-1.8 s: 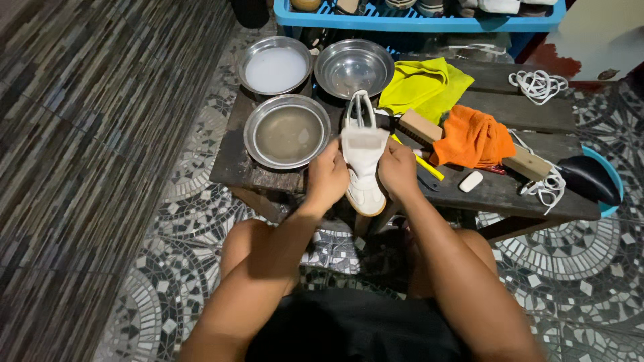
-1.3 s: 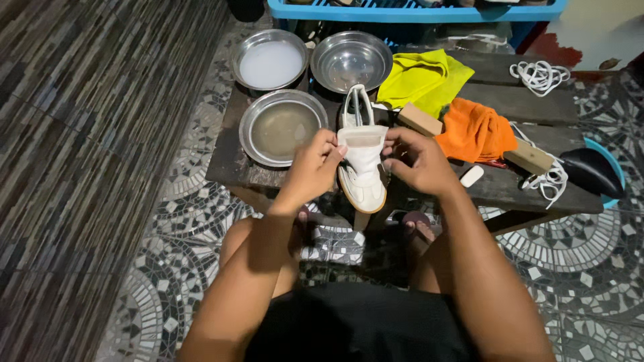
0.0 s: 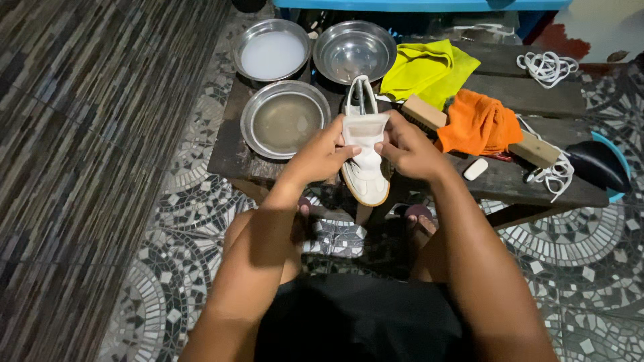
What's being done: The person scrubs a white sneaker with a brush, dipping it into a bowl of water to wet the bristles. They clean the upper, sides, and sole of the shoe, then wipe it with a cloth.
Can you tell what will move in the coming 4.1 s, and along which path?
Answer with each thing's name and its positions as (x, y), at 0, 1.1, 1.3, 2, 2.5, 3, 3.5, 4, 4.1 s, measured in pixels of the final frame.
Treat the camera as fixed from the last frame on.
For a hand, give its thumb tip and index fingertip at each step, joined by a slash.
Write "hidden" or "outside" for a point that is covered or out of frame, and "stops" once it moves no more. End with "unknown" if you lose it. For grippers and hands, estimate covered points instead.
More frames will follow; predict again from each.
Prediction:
wooden scrub brush: (424, 114) (424, 114) (424, 114) (422, 111) (429, 75) (417, 74) (288, 86) (281, 98) (281, 100)
left hand: (357, 149)/(354, 124) (362, 126)/(363, 130) (358, 117)/(360, 129) (371, 127)/(360, 117) (374, 124)/(364, 117) (378, 123)/(368, 118) (353, 140)/(347, 138) (359, 128)/(355, 128) (354, 132)/(355, 126)
right hand: (381, 141)/(376, 129) (385, 137)/(385, 136) (387, 130)/(389, 138) (425, 115)/(438, 107) (424, 81)/(433, 74) (416, 74)/(415, 65) (297, 92)/(304, 81) (295, 105)/(296, 85) (289, 95)/(292, 85)

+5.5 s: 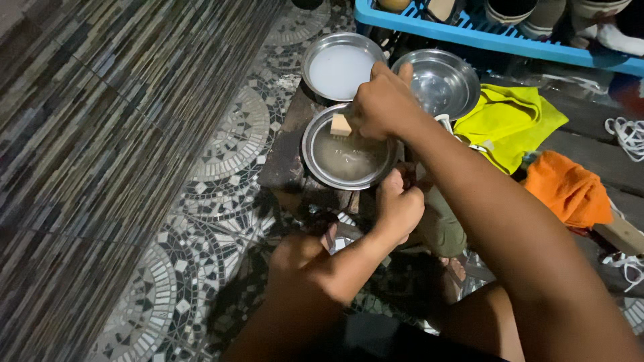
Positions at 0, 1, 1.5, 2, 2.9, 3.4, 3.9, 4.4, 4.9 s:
white sneaker: (435, 199) (436, 195) (434, 203) (438, 199) (443, 189) stops
wooden scrub brush: (348, 125) (357, 123) (354, 123) (366, 107) (535, 104) (543, 95) (512, 83) (440, 75) (436, 77)
left hand: (420, 189)/(425, 171) (424, 182)/(426, 178) (421, 185)/(424, 181) (429, 177)/(427, 173) (426, 175)/(423, 173) (424, 175)/(422, 177) (427, 173)/(424, 173) stops
right hand: (367, 128)/(364, 117) (355, 125)/(365, 112) (351, 123)/(362, 112) (368, 110)/(371, 94) (534, 107)/(546, 110) (544, 105)/(544, 91) (508, 92)/(514, 80) (441, 82)/(447, 66) (438, 86)/(442, 69)

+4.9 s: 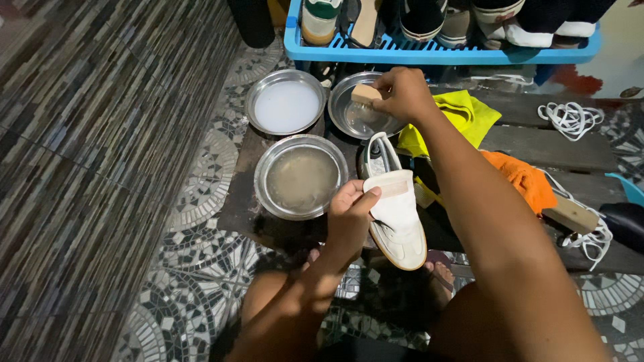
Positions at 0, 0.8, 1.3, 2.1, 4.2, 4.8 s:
wooden scrub brush: (369, 99) (370, 100) (370, 102) (385, 82) (392, 102) (385, 84)
left hand: (375, 190)/(376, 191) (376, 187)/(375, 189) (376, 190)/(377, 190) (378, 188)/(377, 188) (384, 189)/(381, 185) (387, 200)/(384, 185)
right hand: (373, 106)/(374, 91) (371, 105)/(376, 91) (373, 110)/(374, 95) (390, 77)/(396, 88) (392, 103)/(396, 97) (394, 78)/(394, 85)

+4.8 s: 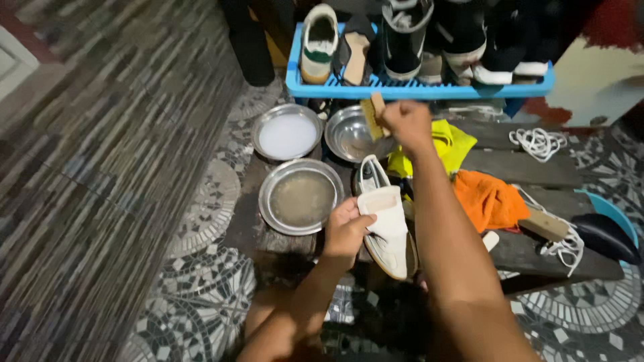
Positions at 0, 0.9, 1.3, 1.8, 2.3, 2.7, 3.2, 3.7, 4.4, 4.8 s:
wooden scrub brush: (375, 117) (460, 182) (420, 209) (415, 196) (392, 209) (396, 209) (424, 199) (390, 209) (405, 195) (417, 190)
left hand: (380, 217)/(377, 204) (396, 214)/(388, 204) (390, 212)/(389, 201) (391, 216)/(393, 204) (395, 222)/(392, 206) (391, 214)/(395, 201) (391, 216)/(391, 205) (394, 209)/(402, 204) (403, 233)/(396, 216) (393, 214)/(395, 205)
right hand: (383, 112)/(383, 118) (468, 188)/(474, 172) (419, 225)/(430, 196) (390, 219)/(398, 203) (383, 234)/(383, 213) (375, 234)/(375, 215) (395, 220)/(400, 200) (372, 233)/(371, 215) (391, 217)/(393, 194) (384, 221)/(383, 198)

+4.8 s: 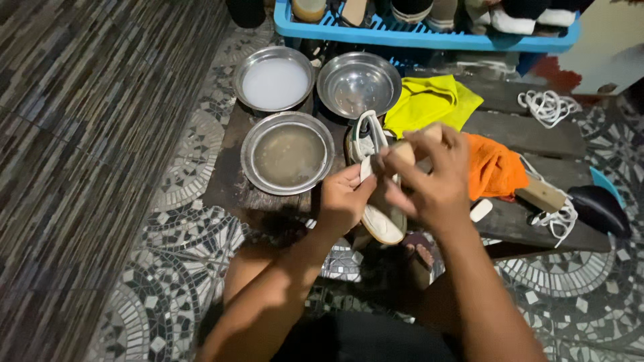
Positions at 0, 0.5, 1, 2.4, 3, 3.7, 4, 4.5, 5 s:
wooden scrub brush: (413, 147) (382, 163) (416, 157) (385, 165) (394, 167) (398, 150) (396, 149) (378, 163) (407, 146)
left hand: (383, 173)/(386, 163) (381, 171)/(387, 162) (382, 172)/(386, 162) (377, 180)/(382, 171) (378, 168)/(382, 159) (374, 178)/(381, 171) (378, 177)/(384, 172) (373, 187)/(376, 175) (382, 177)/(383, 166)
right hand: (373, 180)/(373, 155) (352, 202)/(352, 182) (384, 176)/(388, 159) (383, 175)/(386, 153) (366, 188)/(367, 170) (392, 171)/(392, 154) (381, 184)/(374, 160) (377, 177)/(372, 155) (381, 175)/(379, 154)

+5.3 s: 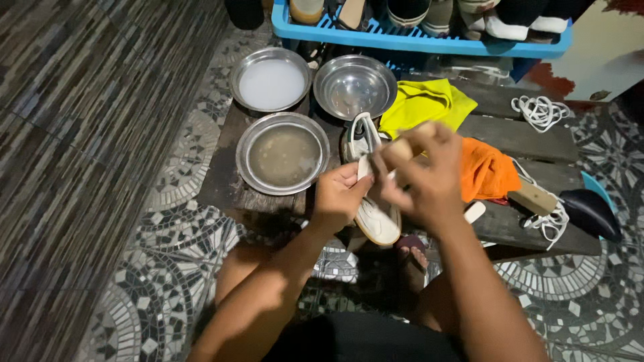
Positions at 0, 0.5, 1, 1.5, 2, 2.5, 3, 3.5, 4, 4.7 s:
wooden scrub brush: (409, 146) (388, 157) (427, 147) (412, 155) (393, 165) (404, 157) (391, 165) (407, 157) (402, 150) (410, 147)
right hand: (378, 171)/(378, 149) (381, 173)/(381, 156) (412, 158)/(419, 137) (384, 176)/(389, 156) (375, 181)/(382, 163) (389, 166)/(393, 148) (377, 176)/(379, 157) (385, 171)/(388, 153) (385, 169)/(395, 150) (392, 161)/(397, 141)

